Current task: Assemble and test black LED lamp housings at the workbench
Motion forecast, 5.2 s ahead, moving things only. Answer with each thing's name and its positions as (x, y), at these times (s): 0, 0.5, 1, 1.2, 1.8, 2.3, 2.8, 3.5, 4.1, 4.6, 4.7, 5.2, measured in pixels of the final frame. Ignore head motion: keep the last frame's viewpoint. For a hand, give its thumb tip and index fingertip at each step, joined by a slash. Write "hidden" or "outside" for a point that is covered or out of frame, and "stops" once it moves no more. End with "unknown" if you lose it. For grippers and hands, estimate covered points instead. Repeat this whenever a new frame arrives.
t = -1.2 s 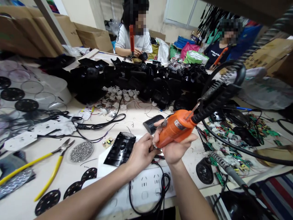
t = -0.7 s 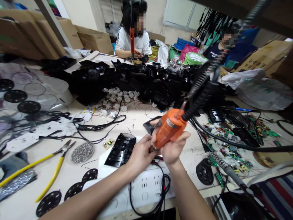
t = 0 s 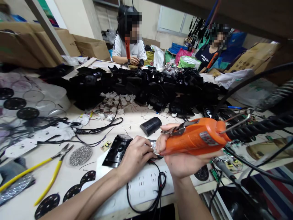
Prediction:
orange electric screwdriver: (195, 137) (203, 137) (188, 132) (184, 132) (180, 130) (195, 163) (213, 158) (207, 155) (205, 151) (194, 136) (193, 136) (191, 137)
round white lamp module with wires: (154, 147) (160, 149) (155, 148) (155, 147) (155, 147) (148, 149) (153, 150) (158, 150) (148, 136) (149, 146) stops
left hand: (153, 151)/(154, 155) (160, 153)/(159, 159) (156, 152)/(159, 143) (157, 151)/(159, 145) (157, 152)/(157, 146) (139, 124)/(141, 128) (153, 150)/(156, 138) (158, 149)/(160, 148) (147, 138)/(150, 130) (145, 149)/(150, 137) stops
right hand: (219, 145)/(166, 130) (234, 147)/(172, 131) (205, 136)/(167, 127) (204, 136)/(165, 127) (198, 133)/(163, 128) (226, 175)/(164, 150) (242, 175)/(196, 147) (233, 172)/(180, 141) (237, 167)/(182, 139) (215, 145)/(183, 129) (211, 143)/(181, 129) (210, 144)/(180, 129)

